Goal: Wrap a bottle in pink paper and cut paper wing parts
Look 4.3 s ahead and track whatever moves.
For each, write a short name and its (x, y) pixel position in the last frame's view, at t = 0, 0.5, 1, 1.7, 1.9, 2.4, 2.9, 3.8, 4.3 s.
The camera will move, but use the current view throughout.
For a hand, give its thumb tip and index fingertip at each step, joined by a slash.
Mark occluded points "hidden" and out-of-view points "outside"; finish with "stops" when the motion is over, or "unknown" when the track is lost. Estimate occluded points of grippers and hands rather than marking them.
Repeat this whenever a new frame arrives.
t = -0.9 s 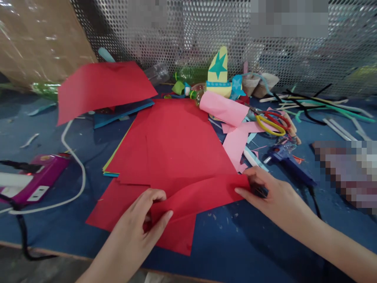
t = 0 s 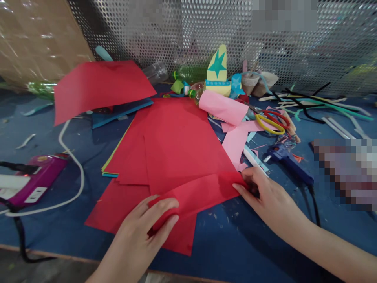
left hand: (173, 212)/(175, 205) (173, 214)/(180, 215) (172, 214)/(172, 213) (168, 213)/(176, 209) (166, 212)/(176, 209) (162, 220)/(173, 220) (158, 234)/(180, 219) (206, 261)/(217, 216) (222, 272)/(221, 209)
right hand: (239, 181)/(243, 183) (238, 181)/(245, 180) (236, 180)/(237, 180) (237, 181)/(235, 180) (236, 181)/(235, 181) (237, 183)/(232, 180) (236, 183)/(231, 178) (232, 188)/(227, 178) (235, 188)/(229, 177)

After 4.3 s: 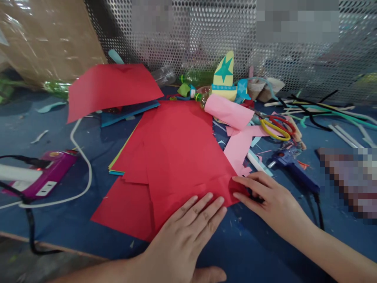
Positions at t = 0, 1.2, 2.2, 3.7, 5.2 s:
red paper sheet: (185, 161) (183, 162) (183, 161) (190, 167) (259, 146)
left hand: (224, 276)/(225, 213) outside/(231, 210) (247, 279)/(231, 210) outside/(164, 250) unknown
right hand: (239, 192)/(233, 181) (233, 197)/(232, 179) (254, 184)/(248, 181) (250, 210)/(235, 217) (329, 111)/(310, 120)

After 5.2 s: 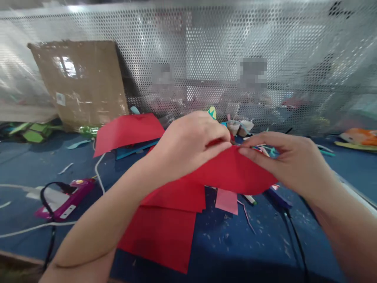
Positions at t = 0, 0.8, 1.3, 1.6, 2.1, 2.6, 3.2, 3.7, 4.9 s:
red paper sheet: (227, 169) (211, 151) (215, 141) (219, 148) (203, 199) (181, 191) (200, 168) (200, 174) (218, 134)
left hand: (228, 145)/(224, 147) (187, 123)/(185, 126) (183, 105)/(177, 111) (213, 174)/(214, 171) (208, 152)/(214, 140) (207, 144)/(210, 144) (191, 137)/(194, 125) (212, 136)/(212, 123) (212, 151)/(197, 173)
right hand: (240, 151)/(238, 154) (255, 134)/(258, 142) (271, 116)/(271, 124) (277, 111)/(278, 116) (237, 141)/(236, 133) (212, 160)/(223, 143) (236, 140)/(233, 138) (230, 144)/(224, 141) (247, 124)/(246, 123)

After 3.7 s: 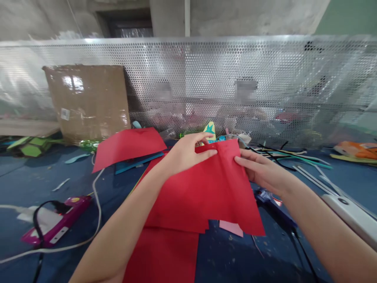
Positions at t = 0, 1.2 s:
red paper sheet: (203, 189) (220, 147)
left hand: (214, 151)/(213, 139) (215, 166)/(200, 189)
right hand: (232, 159)/(226, 156) (247, 140)/(246, 138)

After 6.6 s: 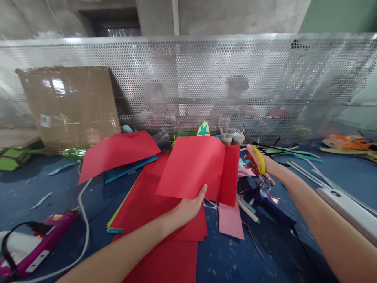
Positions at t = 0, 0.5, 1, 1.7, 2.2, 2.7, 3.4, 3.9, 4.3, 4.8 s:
red paper sheet: hidden (201, 167) (199, 164) (211, 167) (218, 171) (218, 181) (228, 186) (233, 225) (212, 219) (212, 213)
scissors with yellow and red handles: (254, 160) (253, 166) (243, 170) stops
right hand: (243, 153)/(242, 153) (247, 162)/(250, 159) (238, 158)/(236, 156) (243, 165)/(236, 156) (245, 172)/(237, 172) unknown

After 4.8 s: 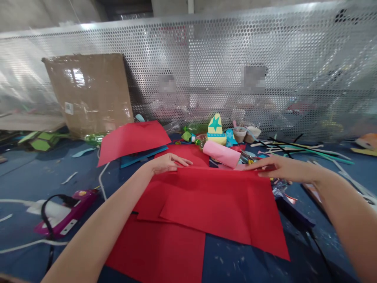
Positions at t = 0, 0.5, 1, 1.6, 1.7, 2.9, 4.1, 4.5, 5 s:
red paper sheet: (221, 204) (218, 213) (215, 201) (213, 248) (212, 248) (206, 253) stops
left hand: (181, 171)/(187, 168) (176, 174)/(180, 175) (178, 161)/(177, 166) (194, 198)/(203, 197) (194, 198)/(199, 200) (155, 210)/(183, 203) (157, 210)/(181, 205) (155, 213)/(177, 205) (164, 207)/(163, 209)
right hand: (258, 173)/(241, 171) (258, 181)/(247, 187) (248, 180)/(238, 168) (253, 202)/(235, 197) (252, 203)/(234, 197) (269, 224)/(234, 216) unknown

